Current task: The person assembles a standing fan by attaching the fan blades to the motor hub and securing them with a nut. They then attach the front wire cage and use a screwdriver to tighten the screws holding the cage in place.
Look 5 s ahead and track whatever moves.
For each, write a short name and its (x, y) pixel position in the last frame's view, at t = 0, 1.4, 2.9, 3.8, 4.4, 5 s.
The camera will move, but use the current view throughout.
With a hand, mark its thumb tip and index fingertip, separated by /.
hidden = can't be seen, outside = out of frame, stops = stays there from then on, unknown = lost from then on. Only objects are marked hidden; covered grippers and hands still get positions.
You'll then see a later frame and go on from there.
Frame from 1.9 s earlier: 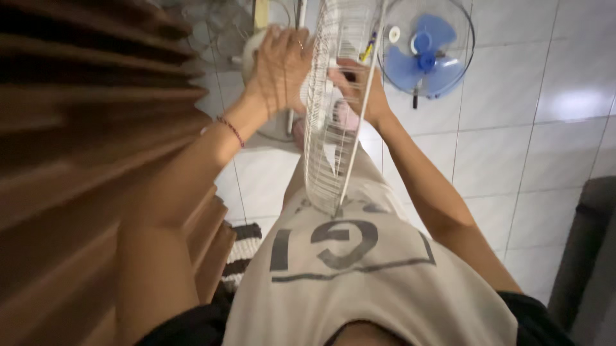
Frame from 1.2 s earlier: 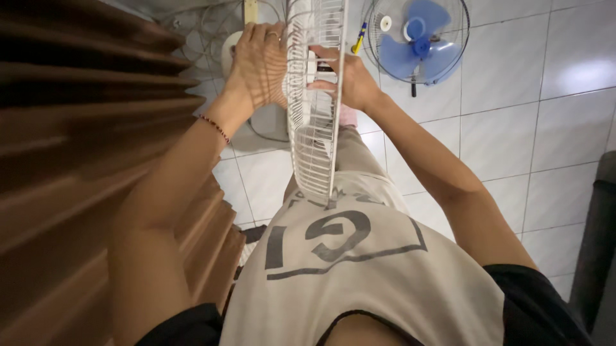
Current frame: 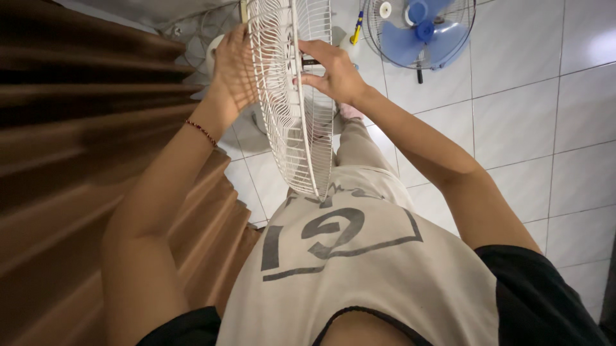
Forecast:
white standing fan with rear cage: (275, 65) (276, 63) (274, 73) (270, 54) (273, 67) (273, 66)
left hand: (239, 25)/(266, 27) (247, 28)/(264, 31) (244, 38)/(263, 38) (226, 70)/(165, 23) (229, 63)/(223, 31) (228, 73)/(212, 35)
right hand: (297, 84)/(300, 43) (298, 64)/(298, 44) (292, 89)/(295, 59) (298, 75)/(317, 26) (292, 83)/(297, 52) (291, 75)/(295, 54)

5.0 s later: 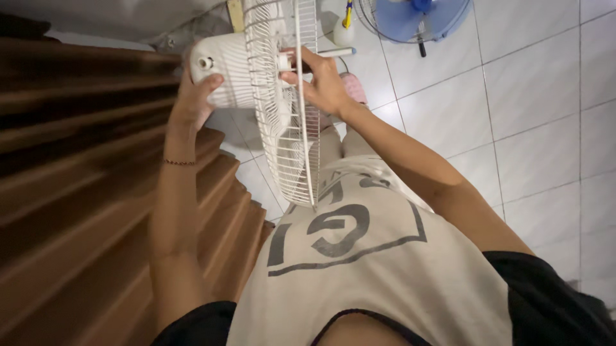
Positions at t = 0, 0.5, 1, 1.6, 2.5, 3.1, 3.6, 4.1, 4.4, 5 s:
white standing fan with rear cage: (264, 69) (263, 69) (259, 71) (255, 67) (118, 209) stops
blue three-blade fan propeller: (423, 6) (423, 6) (423, 6) (423, 6) (423, 6) (423, 6) outside outside outside (307, 56)
white rear cage lock ring: (285, 63) (284, 68) (283, 70) (279, 66) (222, 72) stops
left hand: (222, 80)/(203, 43) (214, 74)/(210, 40) (218, 72)/(213, 46) (210, 75)/(211, 46) outside (320, 19)/(321, 21) (307, 3)/(309, 9) outside (297, 26)/(297, 3) (109, 118)/(75, 101)
right hand: (283, 76)/(285, 54) (294, 82)/(297, 36) (285, 87)/(280, 52) (281, 91)/(275, 48) (386, 15)/(383, 18) (362, 6)/(369, 9) outside outside outside (309, 82)/(314, 50)

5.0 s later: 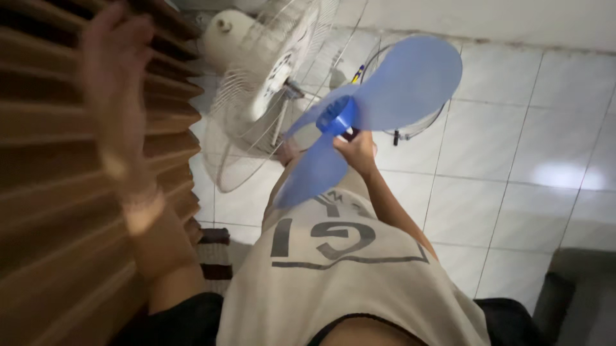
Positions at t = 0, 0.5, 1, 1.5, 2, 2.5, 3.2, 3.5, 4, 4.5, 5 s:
white standing fan with rear cage: (265, 72) (273, 88) (276, 91) (277, 93) (277, 91) (272, 90) (260, 89) (261, 92) (80, 124) stops
blue three-blade fan propeller: (338, 117) (284, 98) (284, 88) (293, 90) (306, 93) (317, 102) (314, 105) (314, 107) (331, 70) stops
cream blade cap nut: (354, 62) (354, 62) (354, 62) (354, 62) (354, 62) (354, 62) (354, 62) (354, 62) (354, 62) (354, 62) (367, 72)
left hand: (150, 61)/(124, 22) (237, 58)/(231, 38) (238, 75)/(227, 48) (242, 78)/(227, 51) (245, 78)/(239, 46) (237, 79)/(234, 50) (237, 63)/(237, 47) (238, 64)/(229, 42) (374, 173)/(387, 143) (382, 75)/(382, 68) (364, 83)/(374, 69)
right hand: (329, 138)/(346, 116) (309, 139)/(321, 113) (313, 135)/(327, 107) (312, 132)/(322, 97) (305, 127)/(316, 91) (309, 110)/(310, 99) (299, 128)/(324, 90) (299, 130)/(323, 92) (329, 109)/(346, 81) (403, 129)/(401, 130) (381, 129)/(378, 128)

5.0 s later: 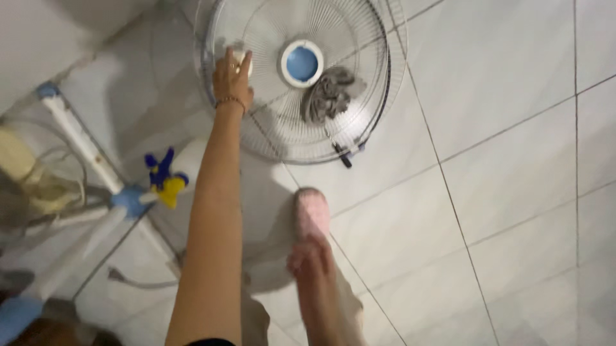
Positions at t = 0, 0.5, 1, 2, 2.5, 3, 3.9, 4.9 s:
cream blade cap nut: (241, 63) (272, 114) outside outside outside outside outside outside
left hand: (250, 89)/(247, 52) (281, 128)/(274, 94) unknown
right hand: (310, 245)/(307, 230) (294, 228)/(293, 213) outside outside outside outside outside outside

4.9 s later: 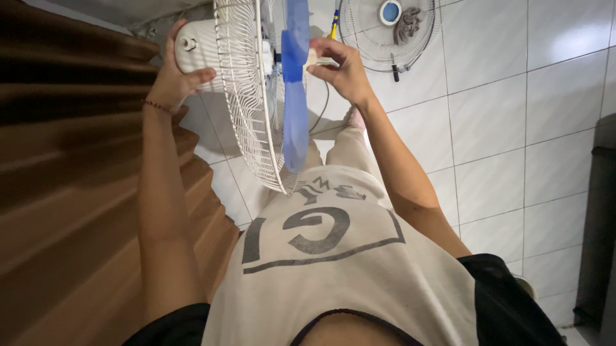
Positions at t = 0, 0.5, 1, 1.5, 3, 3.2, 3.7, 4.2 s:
white standing fan with rear cage: (243, 58) (193, 81) stops
blue three-blade fan propeller: (293, 57) (293, 57) (293, 57) (251, 54) (258, 46) (256, 46) (260, 44) (259, 43)
cream blade cap nut: (312, 60) (308, 61) (274, 68) (274, 61) (279, 53) (275, 55) (280, 51) (279, 48)
left hand: (217, 77)/(185, 23) (176, 48)/(137, 14) (279, 88)/(251, 92) (261, 65)/(252, 72) (264, 63)/(253, 54) (264, 64)/(254, 60) (268, 61)/(248, 34) (267, 58)/(249, 32)
right hand: (311, 71)/(311, 49) (311, 59)/(312, 47) (280, 68)/(281, 61) (279, 76)/(274, 57) (289, 49)/(292, 42) (281, 55)/(282, 70) (289, 48)/(280, 68) (291, 39)/(283, 55)

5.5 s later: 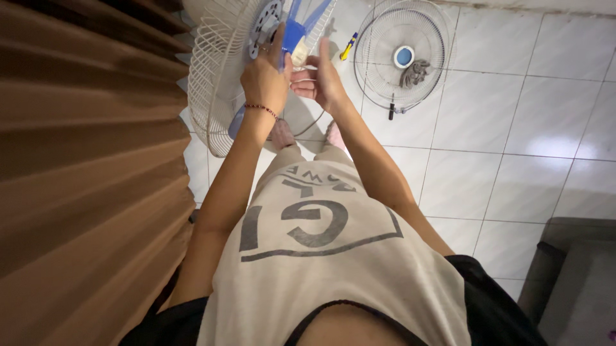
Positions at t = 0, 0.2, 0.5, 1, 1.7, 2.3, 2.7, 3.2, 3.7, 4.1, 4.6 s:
white standing fan with rear cage: (248, 29) (248, 29) (248, 29) (248, 29) (248, 29) (248, 29) (175, 42) (230, 40) (283, 34) (302, 27) (274, 24)
blue three-blade fan propeller: (293, 37) (290, 35) (292, 37) (289, 35) (290, 31) (298, 36) (284, 34) (313, 42) (337, 58) (341, 53) (306, 39)
left hand: (288, 56)/(282, 22) (288, 55)/(281, 26) (287, 57)/(280, 23) (285, 56)/(276, 25) (286, 52)/(279, 52) (293, 53)/(286, 19) (283, 57)/(269, 32) (148, 134)/(167, 98) (265, 10)/outside (280, 128)/(274, 115) (314, 61)/(280, 39)
right hand: (322, 44)/(298, 60) (292, 64)/(307, 44) (317, 43)/(288, 70) (303, 42)/(292, 55) (293, 56)/(305, 45) (308, 40)/(303, 50) (294, 48)/(293, 49) (323, 44)/(315, 54) (342, 61)/(342, 56) (347, 48)/(344, 52) (316, 43)/(304, 54)

